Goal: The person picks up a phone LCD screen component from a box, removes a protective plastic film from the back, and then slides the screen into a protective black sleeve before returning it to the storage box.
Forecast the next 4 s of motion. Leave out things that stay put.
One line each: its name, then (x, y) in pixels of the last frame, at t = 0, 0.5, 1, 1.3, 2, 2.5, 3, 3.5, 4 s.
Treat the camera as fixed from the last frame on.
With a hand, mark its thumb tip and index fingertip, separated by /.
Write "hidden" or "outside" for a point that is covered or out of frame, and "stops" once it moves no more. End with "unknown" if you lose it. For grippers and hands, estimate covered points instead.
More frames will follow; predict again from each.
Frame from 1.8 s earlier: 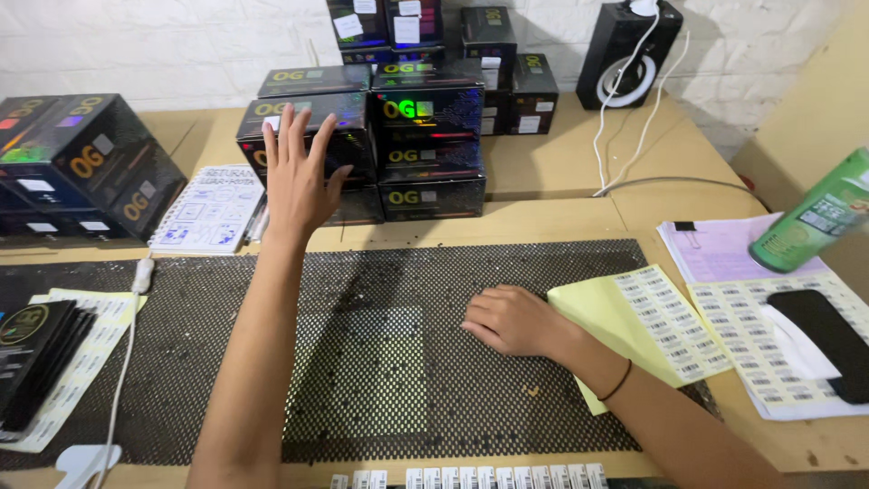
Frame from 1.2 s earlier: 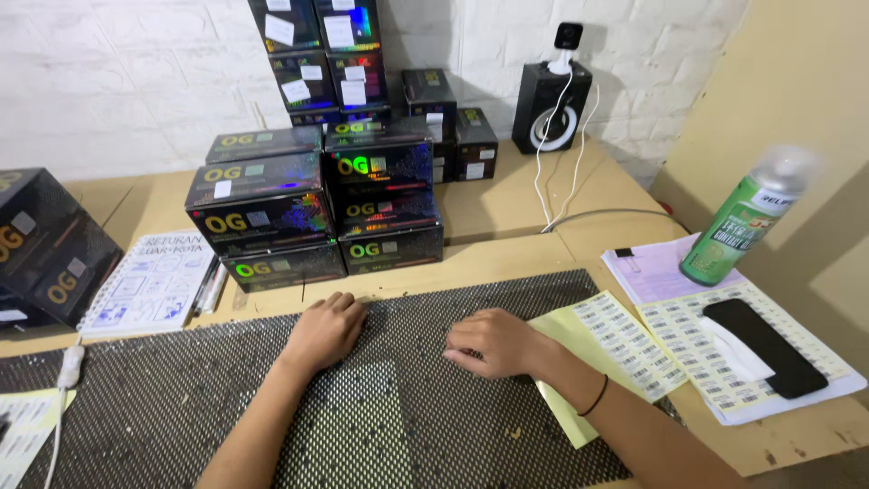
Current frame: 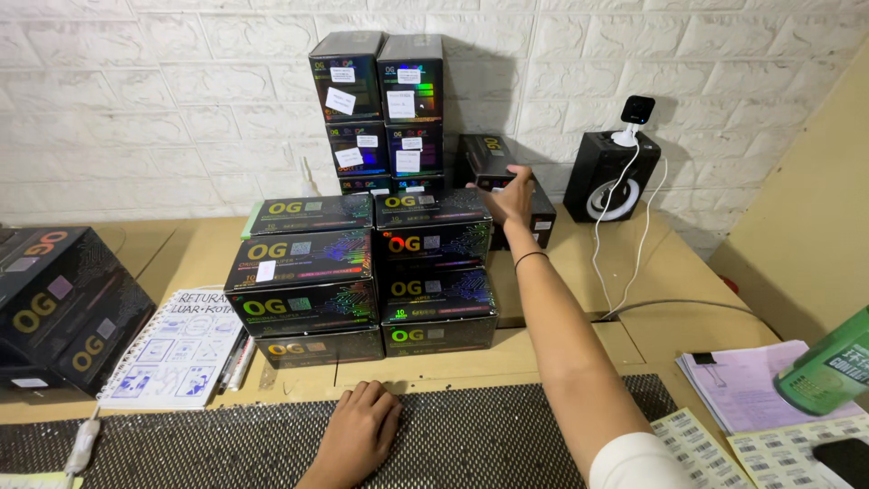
black OG cardboard box: (489, 163) (609, 248) (481, 486) outside outside outside outside outside outside
left hand: (400, 418)/(396, 417) (407, 415)/(399, 416) outside/(382, 484) outside outside outside outside outside outside
right hand: (464, 184)/(511, 173) (663, 252)/(692, 233) outside/(553, 465) outside/(532, 484) outside outside (503, 483)/(478, 444) outside/(468, 435) outside/(515, 425)

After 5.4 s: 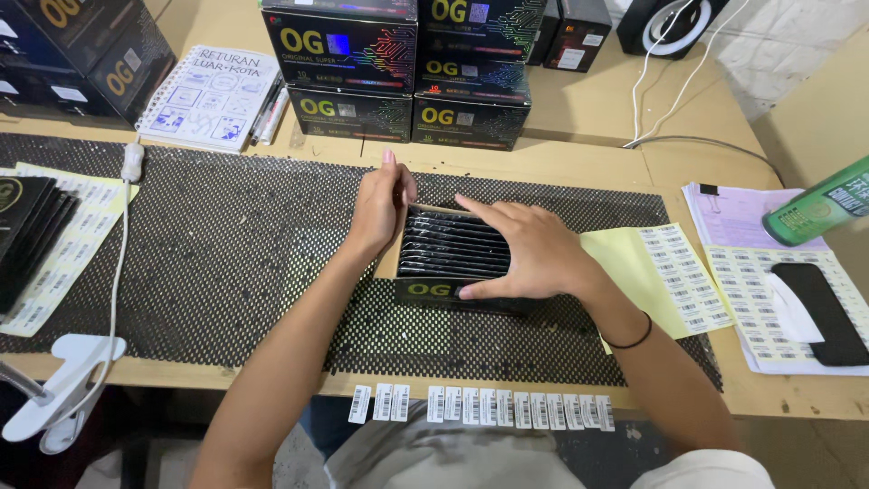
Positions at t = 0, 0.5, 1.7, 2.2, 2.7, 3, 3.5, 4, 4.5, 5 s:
left hand: (389, 162)/(419, 207) (413, 174)/(431, 204) (415, 173)/(435, 207) (417, 174)/(435, 206) (418, 175)/(434, 206) (419, 176)/(433, 207) (418, 177)/(434, 207) (417, 179)/(434, 208) (420, 179)/(434, 207) (392, 166)/(420, 187)

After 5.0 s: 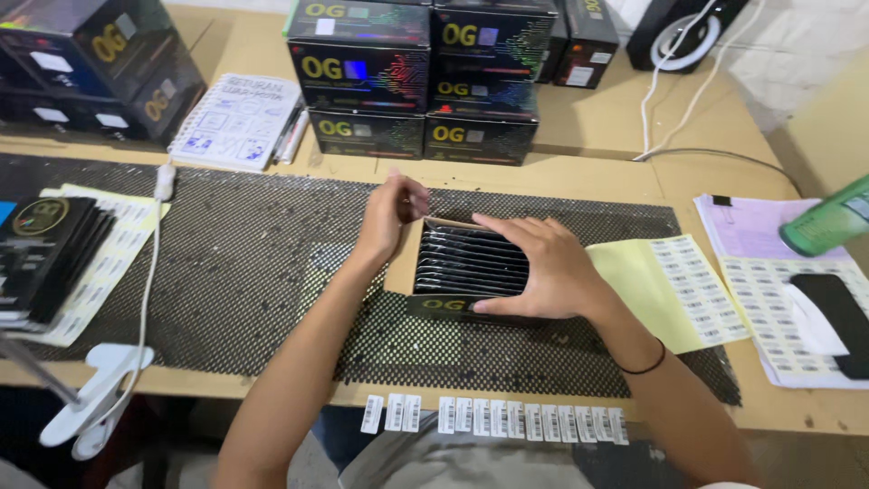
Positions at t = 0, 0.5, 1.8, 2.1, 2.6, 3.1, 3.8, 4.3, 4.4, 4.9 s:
black OG cardboard box: (478, 272) (569, 197) (531, 196) (518, 198) (515, 195) (508, 194) (504, 195) (499, 196) (498, 194) (486, 181)
stack of black sleeves: (471, 261) hidden hidden hidden (535, 270) (532, 264) (536, 254) (529, 263) (530, 263) (523, 260)
left hand: (404, 184)/(430, 203) (459, 224)/(476, 231) (503, 273)/(460, 199) (493, 259)/(449, 192) (492, 259)/(447, 194) (486, 251)/(441, 189) (489, 269)/(435, 202) (480, 258)/(424, 202) (480, 255)/(426, 200) (478, 253)/(413, 197)
right hand: (479, 322)/(475, 225) (592, 204)/(584, 171) (588, 221)/(520, 208) (573, 224)/(506, 216) (581, 226)/(515, 212) (567, 234)/(510, 217) (545, 242)/(492, 228) (541, 249)/(503, 235) (539, 246)/(502, 234) (531, 242)/(499, 238)

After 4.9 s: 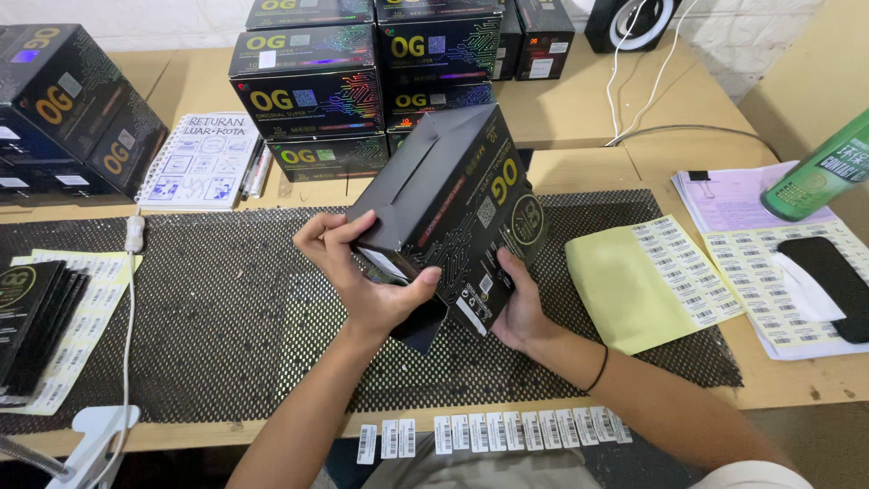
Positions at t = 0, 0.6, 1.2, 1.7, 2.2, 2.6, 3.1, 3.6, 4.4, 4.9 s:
black OG cardboard box: (437, 198) (397, 167) (410, 169) (383, 216) (362, 221) (328, 180) (329, 184) stops
stack of black sleeves: (500, 265) (481, 241) (526, 201) (512, 207) (543, 191) (526, 204) (512, 213) (514, 206) (481, 226) (486, 231)
left hand: (439, 272)/(366, 223) (318, 204)/(356, 211) (358, 235)/(365, 194) (364, 291)/(303, 196) (405, 303)/(368, 269) (394, 240)/(357, 235) (383, 237)/(357, 213) (452, 263)/(429, 210) (476, 305)/(426, 212) (487, 311)/(428, 214)
right hand: (501, 248)/(470, 248) (513, 241)/(478, 251) (563, 204)/(533, 202) (536, 205)/(513, 221) (567, 180)/(536, 195) (545, 189)/(521, 204) (514, 200)/(502, 215) (510, 215)/(511, 206) (478, 284)/(482, 252) (479, 304)/(480, 256)

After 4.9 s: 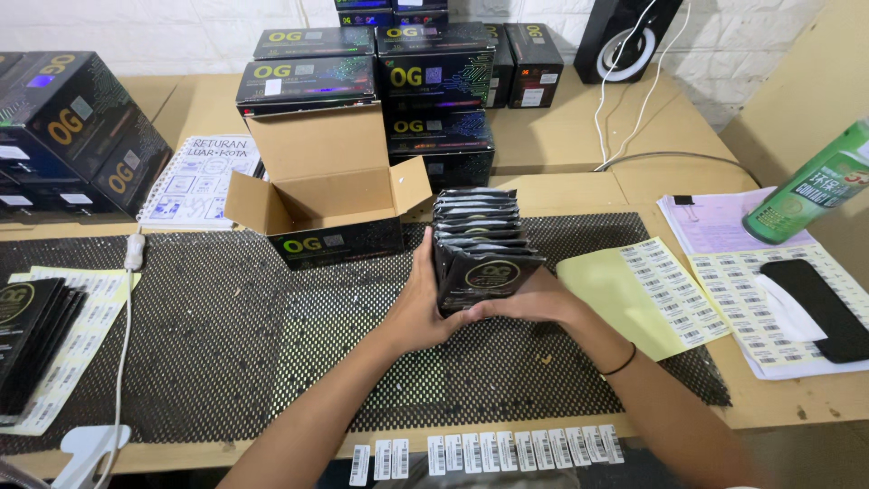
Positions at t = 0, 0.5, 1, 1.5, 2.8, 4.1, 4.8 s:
stack of black sleeves: (483, 250) (473, 251) (468, 254) (472, 248) (562, 211) (516, 212) (516, 212)
left hand: (484, 328)/(428, 233) (477, 331)/(426, 223) (480, 331)/(431, 231) (484, 324)/(429, 231) (549, 199)/(516, 237) (449, 304)/(420, 229) (432, 294)/(449, 253)
right hand: (477, 322)/(478, 275) (460, 316)/(483, 264) (465, 322)/(474, 279) (456, 318)/(467, 281) (544, 220)/(560, 242) (531, 230)/(534, 234) (510, 257)/(518, 248)

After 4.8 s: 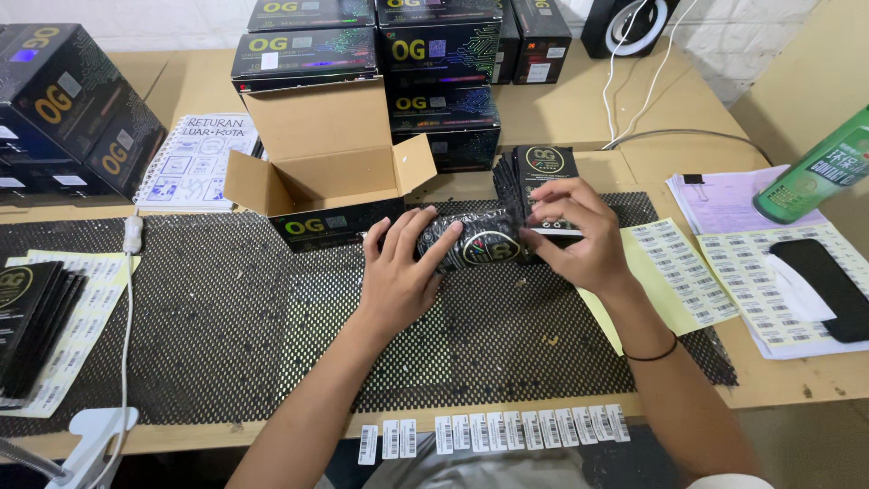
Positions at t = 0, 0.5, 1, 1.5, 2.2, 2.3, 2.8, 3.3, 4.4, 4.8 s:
single black sleeve: (464, 242) (466, 242) (452, 265) (424, 270) stops
phone LCD screen with orange flex cable: hidden (537, 217) (570, 222) (495, 235) (496, 194) (495, 193) (492, 198) (485, 204) (494, 200) (519, 178)
left hand: (441, 275)/(459, 233) (465, 288)/(441, 223) (477, 302)/(471, 249) (463, 278)/(466, 293) (505, 295)/(507, 305) (489, 304)/(485, 332) (457, 292)/(444, 333) (491, 309)/(489, 329) (498, 308)/(497, 295) (492, 298)/(501, 303)
right hand: (522, 237)/(531, 227) (543, 219)/(550, 226) (617, 184)/(608, 195) (508, 257)/(500, 246) (503, 276)/(497, 269) (500, 272)/(496, 264) (499, 273)/(493, 267) (495, 283)/(489, 274) (490, 279)/(489, 279) (512, 264)/(509, 259)

